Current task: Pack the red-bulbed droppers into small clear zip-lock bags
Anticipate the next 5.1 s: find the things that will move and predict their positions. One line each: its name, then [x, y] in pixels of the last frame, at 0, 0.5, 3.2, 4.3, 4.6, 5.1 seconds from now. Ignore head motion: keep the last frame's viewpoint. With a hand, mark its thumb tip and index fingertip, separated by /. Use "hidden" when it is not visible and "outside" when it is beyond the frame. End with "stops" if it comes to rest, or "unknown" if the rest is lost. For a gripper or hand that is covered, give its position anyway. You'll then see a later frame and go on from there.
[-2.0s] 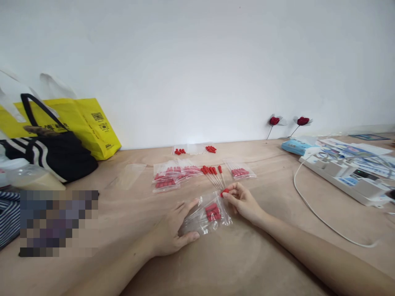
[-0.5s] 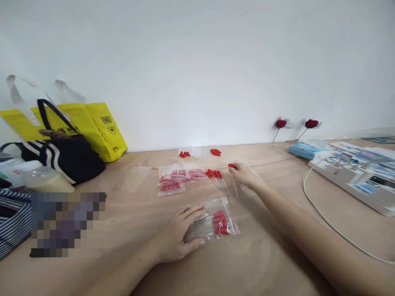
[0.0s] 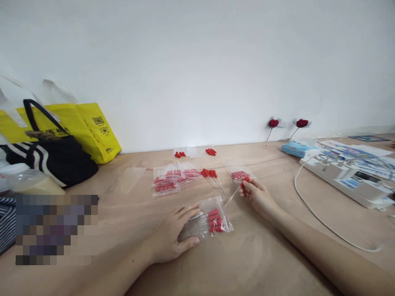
clear zip-lock bag: [209, 218] [209, 217] [238, 173] stops
clear zip-lock bag: [131, 178] [131, 178] [202, 230] [212, 224] stops
red-bulbed dropper: [237, 191] [220, 200] hidden hidden hidden hidden
red-bulbed dropper: hidden hidden hidden hidden [235, 181] [232, 198]
left hand: [196, 240]/[201, 211] [197, 240]/[200, 207] [177, 237]/[189, 237] [212, 245]/[215, 218] [211, 242]/[211, 214] [209, 238]/[213, 213]
right hand: [242, 181]/[244, 183] [223, 198]/[229, 196] [225, 208]/[224, 212] unknown

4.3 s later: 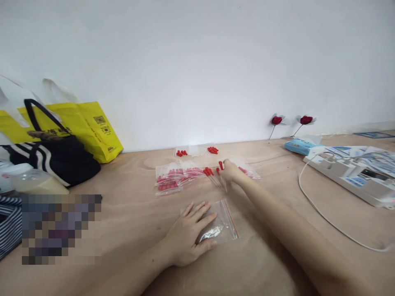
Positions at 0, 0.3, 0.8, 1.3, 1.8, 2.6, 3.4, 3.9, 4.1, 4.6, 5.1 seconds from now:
clear zip-lock bag: [216, 223] [216, 221] [217, 220] [216, 218] [214, 217] [215, 215] stops
red-bulbed dropper: hidden [238, 180] [235, 197] [216, 214] [213, 216] [213, 216] [213, 216] hidden hidden hidden hidden
red-bulbed dropper: [221, 178] [221, 178] [221, 178] [221, 178] [221, 178] [225, 174] [235, 199] [218, 216] [216, 215] hidden hidden
red-bulbed dropper: hidden hidden hidden hidden hidden hidden [216, 179] [216, 179] [216, 179] [215, 178] [226, 174]
left hand: [215, 244]/[218, 217] [214, 241]/[214, 212] [213, 237]/[216, 212] [212, 236]/[215, 209] [202, 233]/[207, 216] [200, 233]/[209, 214] stops

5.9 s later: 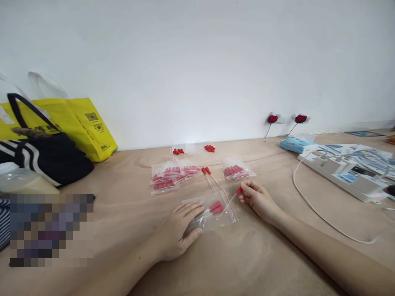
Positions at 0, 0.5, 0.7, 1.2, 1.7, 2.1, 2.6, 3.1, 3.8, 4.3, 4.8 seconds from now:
red-bulbed dropper: [232, 199] [219, 211] [217, 212] hidden hidden hidden hidden hidden hidden hidden hidden
red-bulbed dropper: [212, 177] [212, 177] [212, 177] [212, 177] [228, 180] [244, 183] [224, 194] [217, 200] hidden hidden hidden
red-bulbed dropper: [207, 178] [207, 178] [207, 178] [207, 178] [207, 178] [207, 178] [207, 178] [207, 178] [207, 178] [216, 169] [240, 184]
right hand: [241, 184]/[242, 188] [231, 214]/[226, 211] [227, 216]/[225, 214] [222, 185]/[225, 187] unknown

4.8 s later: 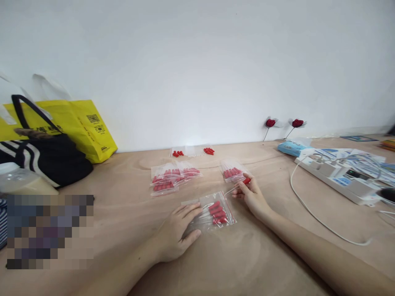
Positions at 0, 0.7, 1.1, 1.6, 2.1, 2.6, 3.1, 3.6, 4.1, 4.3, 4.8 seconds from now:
clear zip-lock bag: [210, 212] [209, 213] [210, 212] [210, 212] [215, 208] [211, 203] [210, 197] [209, 192] stops
red-bulbed dropper: [238, 186] [217, 199] [212, 203] [208, 204] hidden hidden hidden hidden hidden hidden hidden
left hand: [198, 231]/[204, 211] [198, 232]/[205, 209] [197, 231]/[205, 208] [197, 231]/[205, 208] [198, 214]/[209, 203] [205, 232]/[210, 220] [197, 213]/[201, 213] [197, 203]/[197, 206] [218, 204]/[218, 205] [218, 204]/[218, 206] [211, 204]/[213, 205]
right hand: [238, 181]/[243, 176] [225, 192]/[221, 191] [219, 194]/[223, 196] [220, 197]/[223, 198] [234, 201]/[228, 202] [229, 216]/[230, 221] [227, 215]/[224, 213] [227, 205]/[226, 205] [223, 206]/[226, 207] stops

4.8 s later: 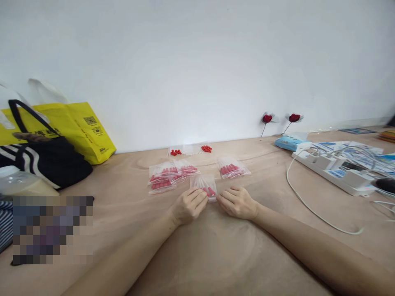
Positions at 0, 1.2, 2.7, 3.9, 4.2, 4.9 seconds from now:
clear zip-lock bag: [233, 168] [233, 168] [230, 167] [218, 184] [205, 194] [198, 195]
clear zip-lock bag: [204, 186] [203, 185] [207, 173] stops
left hand: [207, 201]/[209, 201] [191, 198]/[197, 200] [193, 196]/[195, 198] [201, 206]/[201, 194] [198, 209]/[201, 201] [189, 211]/[194, 210]
right hand: [219, 201]/[220, 202] [210, 198]/[211, 200] [230, 179]/[229, 173] [237, 185]/[234, 186] [218, 202]/[213, 204] [213, 203]/[215, 205]

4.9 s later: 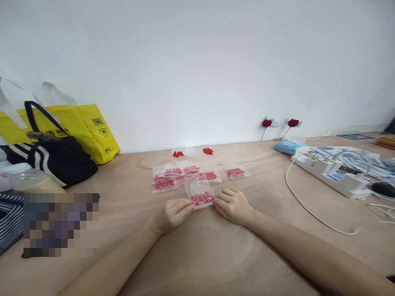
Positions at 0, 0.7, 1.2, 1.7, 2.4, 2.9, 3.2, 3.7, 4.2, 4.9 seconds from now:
clear zip-lock bag: [201, 194] [198, 192] [198, 193] [201, 192] [200, 190] [200, 191] [198, 191] [198, 192] [200, 192] [209, 190]
left hand: [192, 209]/[196, 208] [191, 206]/[196, 207] [190, 209]/[195, 209] [191, 208]/[194, 209] [190, 201]/[192, 202] [198, 205]/[201, 203] [202, 205]/[206, 206] [198, 206]/[200, 208] [186, 203]/[189, 205] [190, 213]/[192, 208]
right hand: [214, 202]/[216, 205] [198, 206]/[201, 207] [211, 203]/[210, 203] [222, 200]/[218, 199] [217, 205]/[216, 198] [216, 201]/[213, 202] [210, 205]/[210, 206] [212, 205]/[211, 207] [219, 203]/[214, 204] [227, 197]/[224, 201]

